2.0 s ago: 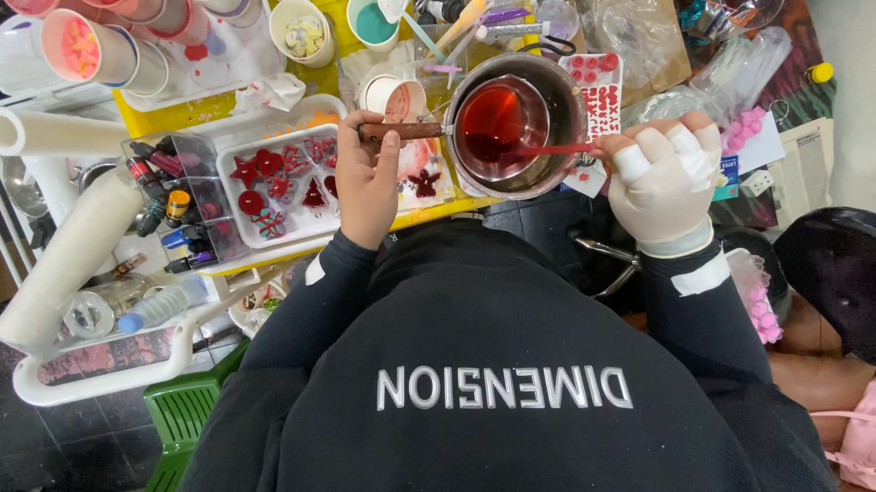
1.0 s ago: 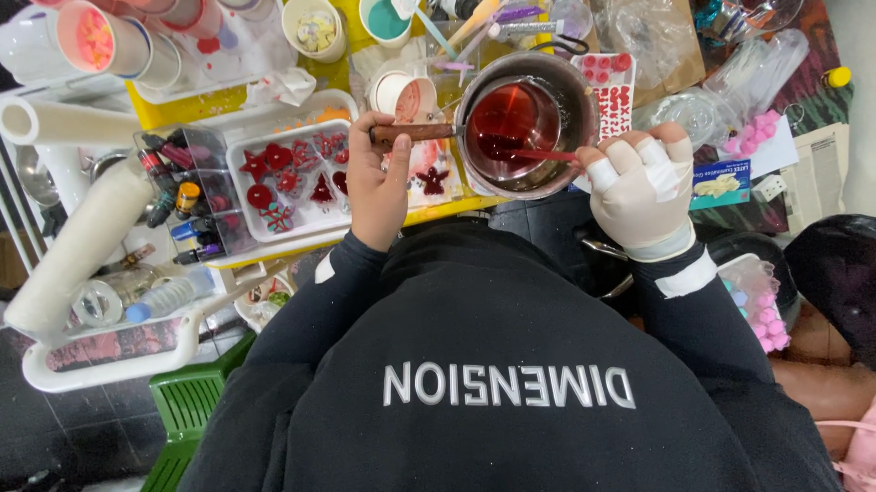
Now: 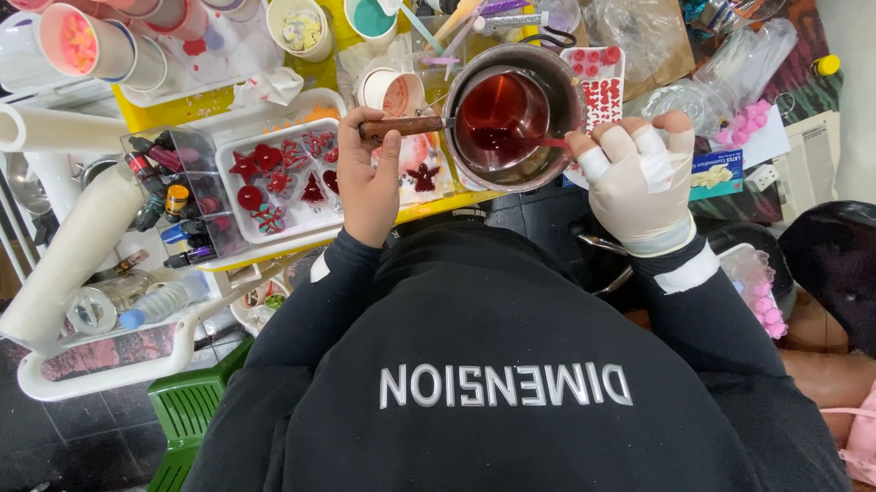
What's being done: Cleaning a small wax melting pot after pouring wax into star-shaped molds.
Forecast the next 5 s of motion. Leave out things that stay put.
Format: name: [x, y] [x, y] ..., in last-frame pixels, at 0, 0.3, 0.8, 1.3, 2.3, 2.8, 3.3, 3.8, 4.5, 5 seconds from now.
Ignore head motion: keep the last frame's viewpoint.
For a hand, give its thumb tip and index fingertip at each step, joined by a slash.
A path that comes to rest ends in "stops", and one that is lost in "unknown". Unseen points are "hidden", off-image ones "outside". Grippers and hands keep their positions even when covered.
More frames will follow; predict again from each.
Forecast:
long red stirring stick: [547, 142] [546, 140] [557, 135] [562, 135] [569, 133] [572, 134] [586, 133] [592, 169] [562, 172] [555, 181]
angel-shaped mold with dark red wax: [423, 176] [423, 176] [423, 176] [423, 176] [414, 185] [436, 185] [465, 168] stops
left hand: [394, 134]/[377, 111] [393, 133]/[375, 109] [396, 123]/[367, 88] [426, 206]/[413, 163] [424, 204]/[411, 169] [445, 208]/[440, 160] [478, 198]/[466, 141] [483, 198]/[471, 136] [481, 201]/[464, 140] [481, 200]/[464, 142]
right hand: [588, 154]/[579, 139] [592, 152]/[577, 135] [602, 145]/[600, 130] [609, 155]/[601, 132] [618, 142]/[613, 136] [629, 142]/[620, 135] [644, 138]/[638, 130] [652, 168]/[656, 162] [614, 167]/[626, 160] [634, 179]/[655, 157]

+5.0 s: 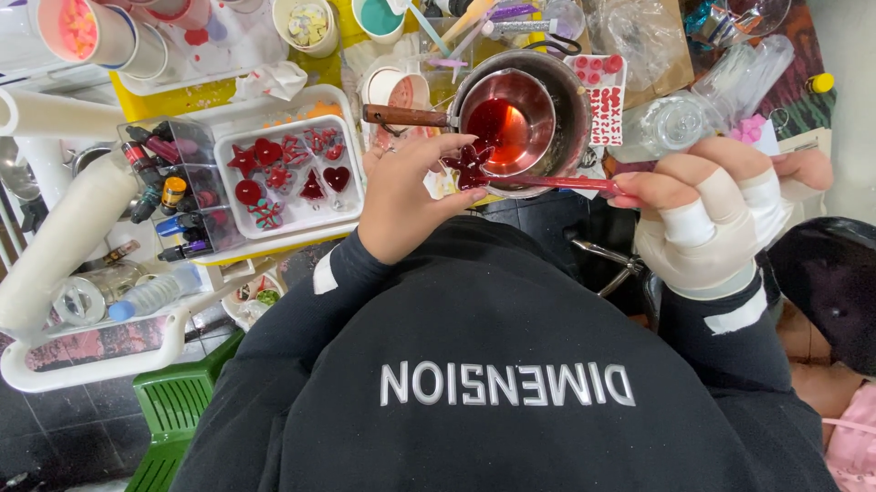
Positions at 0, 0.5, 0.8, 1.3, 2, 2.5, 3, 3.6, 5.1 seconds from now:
long red stirring stick: [558, 182] [557, 180] [557, 176] [557, 177] [575, 167] [587, 148] [546, 144] [570, 134] [521, 77]
right hand: [637, 181]/[659, 160] [623, 186]/[638, 186] [647, 190]/[640, 186] [651, 187]/[639, 187] [647, 165]/[666, 172] [663, 140]/[663, 139] [625, 134]/[607, 146] [623, 171]/[630, 157] [548, 143]/[528, 161]

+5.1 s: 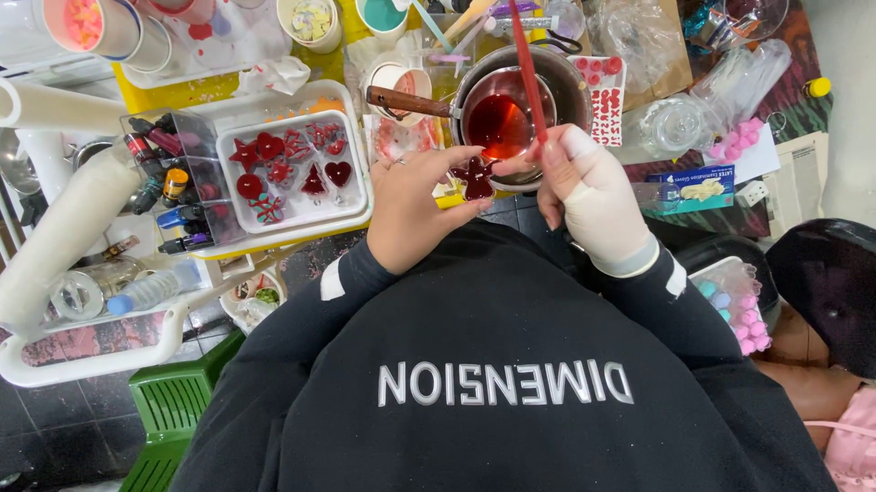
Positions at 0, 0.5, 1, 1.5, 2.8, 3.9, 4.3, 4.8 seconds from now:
long red stirring stick: [528, 75] [505, 83] [518, 83] [500, 84] [590, 75] [594, 102] [583, 135] [566, 154]
angel-shaped mold with dark red wax: [475, 178] [477, 179] [481, 175] [482, 176] [376, 193] [422, 173] stops
left hand: [487, 207]/[476, 152] [490, 208]/[479, 150] [491, 206]/[482, 147] [491, 207]/[480, 149] [402, 209]/[388, 174] [431, 196]/[428, 161] [423, 182]/[390, 141] [426, 120]/[416, 84]
right hand: [554, 141]/[534, 159] [534, 150]/[521, 167] [547, 155]/[531, 172] [535, 156]/[522, 173] [607, 139]/[590, 150] [617, 159]/[600, 169] [614, 173]/[605, 169] [614, 173]/[620, 158]

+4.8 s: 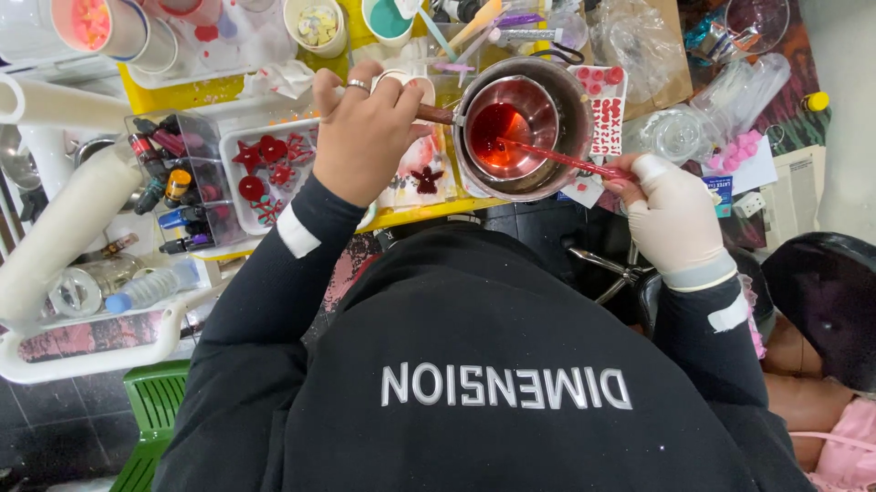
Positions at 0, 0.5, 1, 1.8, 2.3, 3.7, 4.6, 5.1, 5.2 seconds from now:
long red stirring stick: [564, 160] [563, 154] [538, 151] [544, 125] [519, 156] [536, 151] [554, 130] [548, 140] [540, 139]
left hand: [426, 125]/[416, 90] [420, 143]/[416, 128] [417, 150]/[419, 131] [419, 149]/[419, 132] [420, 156]/[422, 137] stops
right hand: [611, 180]/[617, 165] [594, 178]/[603, 166] [572, 165]/[577, 162] [569, 153]/[575, 148] [538, 183]/[543, 177] [551, 176]/[561, 172] [569, 153]/[582, 153] [558, 171]/[570, 167] [562, 157]/[574, 157]

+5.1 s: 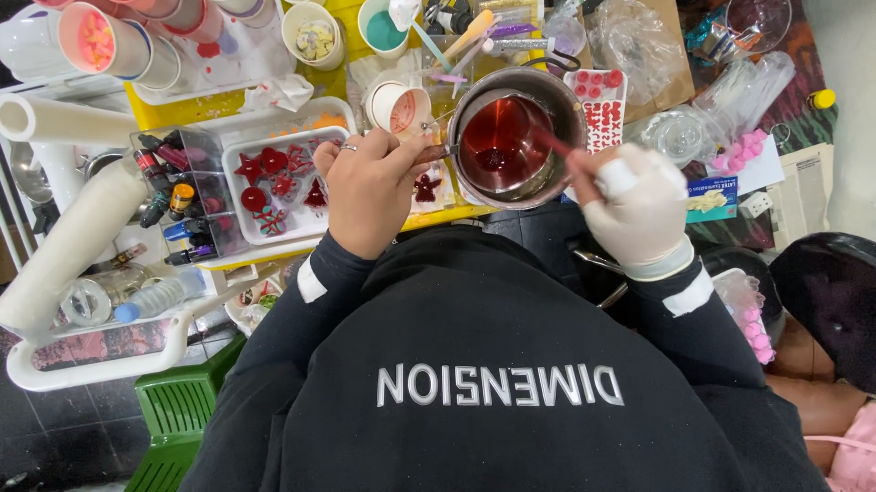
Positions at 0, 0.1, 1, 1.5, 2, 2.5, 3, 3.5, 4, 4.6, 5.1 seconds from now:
long red stirring stick: [553, 144] [545, 143] [547, 142] [565, 135] [540, 147] [546, 127] [570, 146] [574, 143] [565, 150] [553, 148] [554, 146]
left hand: [420, 165]/[425, 145] [423, 163]/[424, 147] [419, 165]/[424, 142] [430, 156]/[434, 136] [426, 153]/[433, 134] [424, 156]/[429, 135] [428, 159]/[434, 140] [436, 157]/[440, 136] [438, 157]/[442, 136] [426, 154]/[433, 137] [426, 153]/[434, 133]
right hand: [563, 174]/[575, 170] [567, 160]/[579, 160] [570, 158]/[580, 155] [589, 154]/[600, 153] [563, 157]/[576, 154] [560, 152]/[574, 156] [623, 162]/[614, 140] [632, 157]/[637, 159] [610, 168]/[609, 165] [586, 172]/[587, 149] [597, 162]/[586, 136]

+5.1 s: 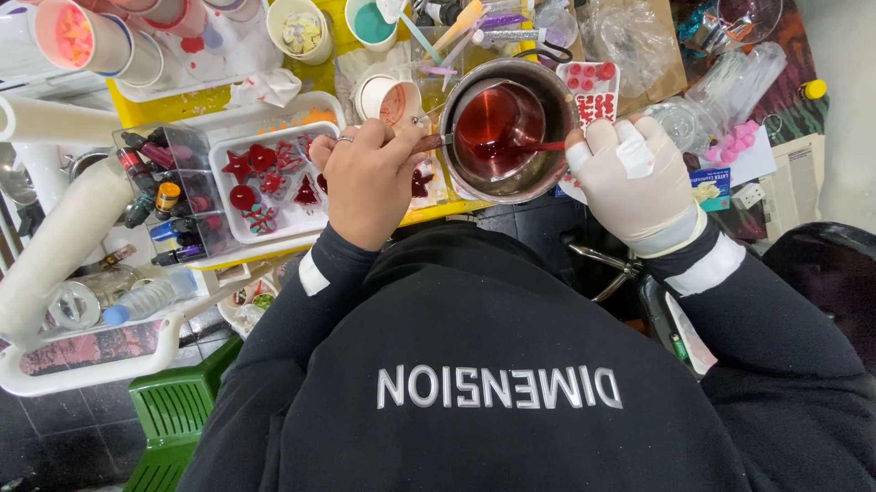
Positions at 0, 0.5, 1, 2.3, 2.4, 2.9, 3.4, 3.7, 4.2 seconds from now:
long red stirring stick: [542, 146] [540, 143] [540, 143] [563, 135] [564, 135] [573, 140] stops
left hand: [415, 154]/[422, 135] [415, 152]/[420, 141] [416, 154]/[423, 134] [419, 154]/[401, 109] [410, 154]/[383, 111] [421, 203]/[406, 161] [422, 202]/[413, 171] [421, 205]/[410, 173] [434, 219]/[420, 178]
right hand: [585, 162]/[574, 136] [590, 154]/[579, 129] [591, 155]/[576, 123] [614, 149]/[616, 131] [613, 151]/[616, 131] [619, 153]/[624, 140] [613, 156]/[619, 145] stops

